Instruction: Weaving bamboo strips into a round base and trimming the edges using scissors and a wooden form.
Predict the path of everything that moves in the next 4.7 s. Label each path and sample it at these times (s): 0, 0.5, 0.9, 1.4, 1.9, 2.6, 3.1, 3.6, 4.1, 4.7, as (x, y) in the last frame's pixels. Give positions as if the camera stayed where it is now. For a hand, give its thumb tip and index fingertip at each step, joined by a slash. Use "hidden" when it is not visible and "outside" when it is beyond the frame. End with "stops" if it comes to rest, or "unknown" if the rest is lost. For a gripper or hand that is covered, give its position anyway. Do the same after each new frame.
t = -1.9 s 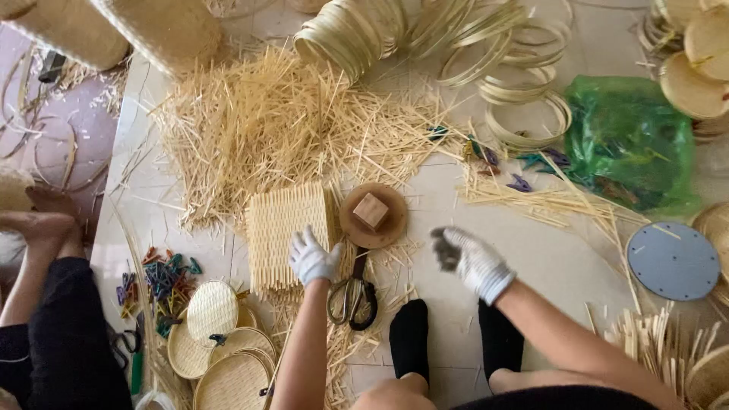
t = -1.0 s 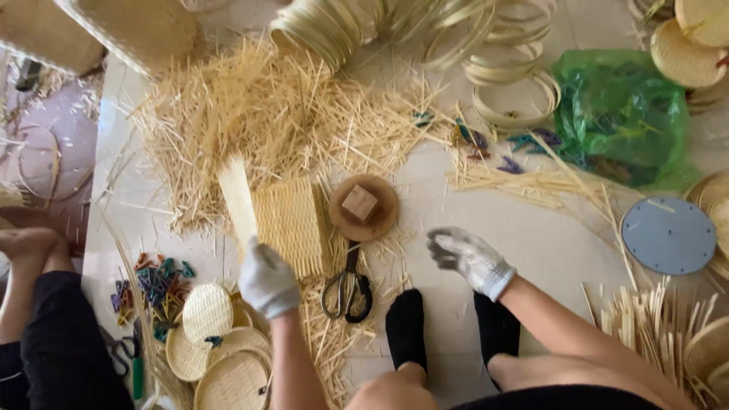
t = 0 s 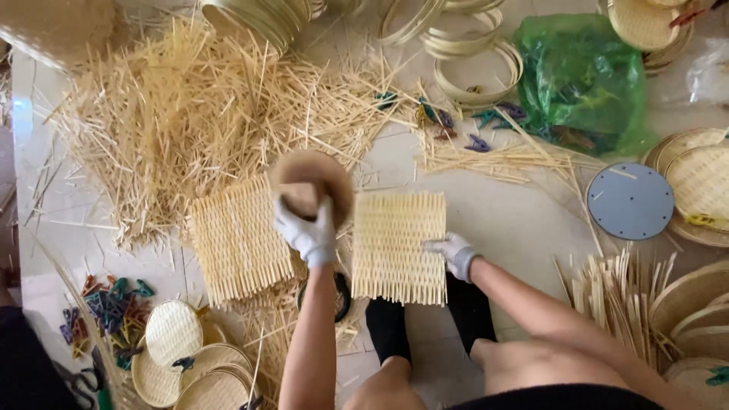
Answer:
woven bamboo mat: (399, 247) (404, 246) (405, 246) (404, 245) (406, 245) (394, 218) (415, 235) (416, 242) (414, 237) (419, 243)
round wooden form with block handle: (310, 189) (404, 241) (407, 240) (403, 239) (403, 240) hidden hidden hidden hidden hidden
left hand: (328, 196)/(278, 194) (412, 260)/(394, 222) (411, 259)/(403, 217) (405, 259)/(403, 215) (405, 261)/(401, 218) (296, 227)/(288, 213) (401, 264)/(408, 241) (404, 272)/(410, 243) (406, 292)/(411, 247) (403, 299)/(404, 260)
right hand: (424, 244)/(422, 238) (439, 229)/(437, 228) (442, 227)/(431, 227) (440, 228)/(433, 233) (440, 227)/(435, 230) (433, 234)/(411, 218) (455, 246)/(430, 244) (437, 280)/(419, 239) (441, 291)/(421, 241) (440, 286)/(412, 248)

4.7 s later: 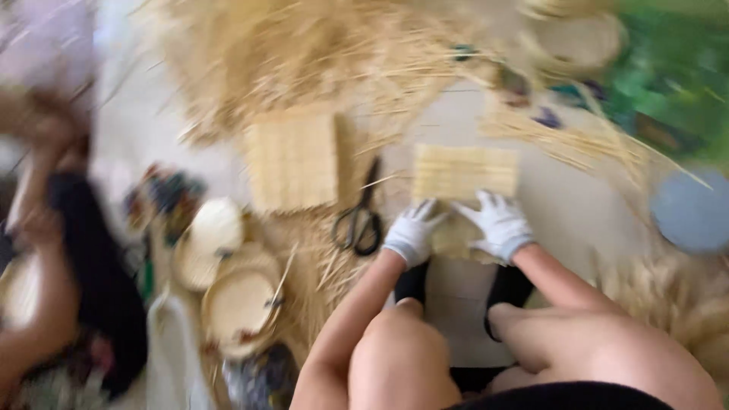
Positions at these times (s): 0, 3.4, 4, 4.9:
woven bamboo mat: (464, 199) (469, 193) (452, 212) (446, 206)
left hand: (432, 247)/(444, 212) (316, 357)/(315, 340) (439, 224)/(444, 207) (430, 190)/(435, 157)
right hand: (470, 246)/(454, 203) (482, 203)/(461, 170) (461, 257)/(450, 220) (458, 222)/(472, 165)

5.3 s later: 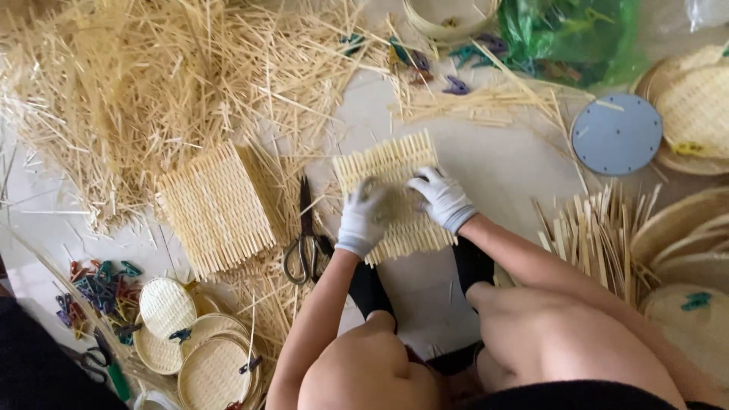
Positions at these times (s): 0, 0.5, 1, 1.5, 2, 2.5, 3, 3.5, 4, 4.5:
woven bamboo mat: (394, 196) (395, 193) (398, 190) (409, 204) (407, 198) (407, 206) (411, 204) (408, 197) stops
bundle of bamboo rings: (450, 11) (450, 11) (450, 11) (450, 11) (450, 11) (450, 11) (450, 11) (450, 11) (448, 30) (433, 51)
left hand: (385, 216)/(385, 180) (419, 247)/(403, 199) (419, 248)/(412, 208) (429, 248)/(417, 206) (409, 239)/(412, 202) (383, 212)/(364, 208) (392, 216)/(392, 199) (397, 214)/(405, 195) stops
right hand: (421, 205)/(410, 176) (421, 251)/(416, 191) (418, 244)/(414, 192) (374, 183)/(379, 168) (418, 195)/(423, 172) (432, 202)/(450, 192) (433, 200)/(447, 188) (450, 84)/(455, 53) (445, 76)/(446, 73) (430, 105)/(433, 100)

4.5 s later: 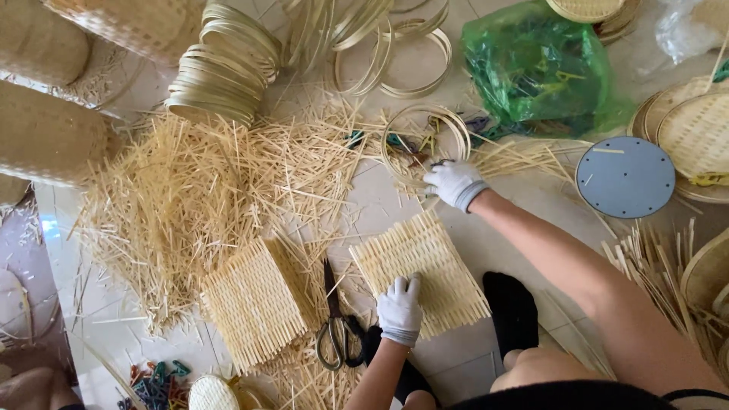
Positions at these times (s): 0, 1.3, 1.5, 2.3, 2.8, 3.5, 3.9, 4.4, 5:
woven bamboo mat: (419, 277) (425, 291) (424, 282) (424, 282) (419, 279) (421, 282) (426, 283) (430, 300) (432, 306)
single bamboo ring: hidden (482, 190) (452, 239) (419, 282) (418, 278) (421, 280) (424, 280) (432, 302) (434, 306)
bundle of bamboo rings: (426, 141) (478, 155) stops
left hand: (410, 295)/(415, 274) (420, 300)/(422, 280) (410, 286)/(403, 266) (379, 301)/(366, 283) (378, 293)/(370, 278) (383, 294)/(374, 276) (381, 295)/(376, 271) (394, 315)/(383, 291) (399, 318)/(389, 296)
right hand: (430, 189)/(433, 183) (495, 232)/(489, 230) (460, 291)/(446, 283) (452, 250)/(450, 240) (449, 254)/(447, 242) (450, 260)/(446, 244) (451, 258)/(447, 244) (463, 280)/(459, 266) (465, 281)/(460, 268)

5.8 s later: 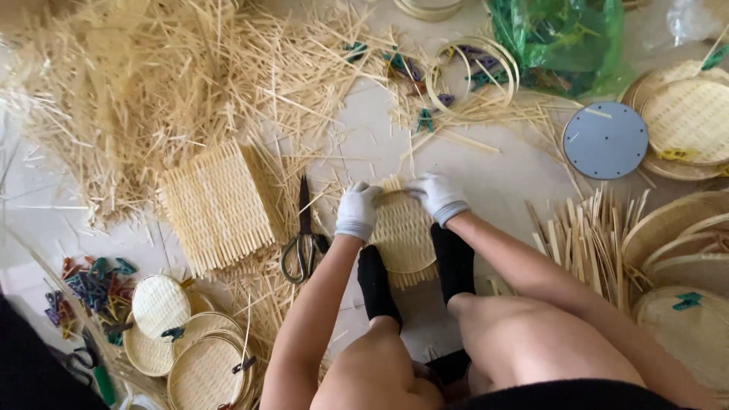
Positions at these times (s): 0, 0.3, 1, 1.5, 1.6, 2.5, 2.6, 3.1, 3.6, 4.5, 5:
left hand: (375, 203)/(378, 192) (373, 203)/(378, 192) (370, 202)/(372, 193) (418, 280)/(418, 284) (410, 267)/(417, 281) (372, 232)/(371, 243) (368, 218)/(365, 227) (378, 212)/(371, 202) (380, 213)/(378, 200) (383, 205)/(384, 203) (373, 214)/(371, 201)
right hand: (410, 194)/(407, 188) (408, 189)/(405, 187) (385, 186)/(390, 188) (384, 187)/(394, 188) (370, 205)/(369, 200) (399, 164)/(410, 183) (425, 172)/(429, 176) (421, 195)/(421, 184) (408, 194)/(396, 190) (386, 201)/(391, 205) (401, 181)/(406, 180)

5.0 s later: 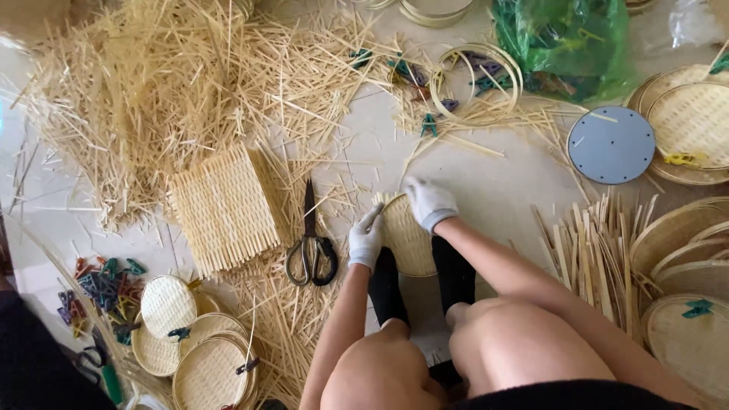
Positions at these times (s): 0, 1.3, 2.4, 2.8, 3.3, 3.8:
woven bamboo mat: (411, 236) (414, 229) (410, 230) (393, 228) (402, 224) (403, 233)
single bamboo ring: (411, 236) (414, 229) (410, 230) (393, 231) (402, 226) (403, 233)
left hand: (381, 218)/(379, 206) (380, 237)/(370, 217) (383, 246)/(376, 235) (384, 240)/(381, 224) (392, 239)/(390, 230) (356, 232)/(356, 222)
right hand: (409, 186)/(413, 185) (442, 196)/(445, 192) (486, 247)/(475, 219) (418, 228)/(418, 213) (420, 224)/(421, 216) (443, 212)/(441, 211)

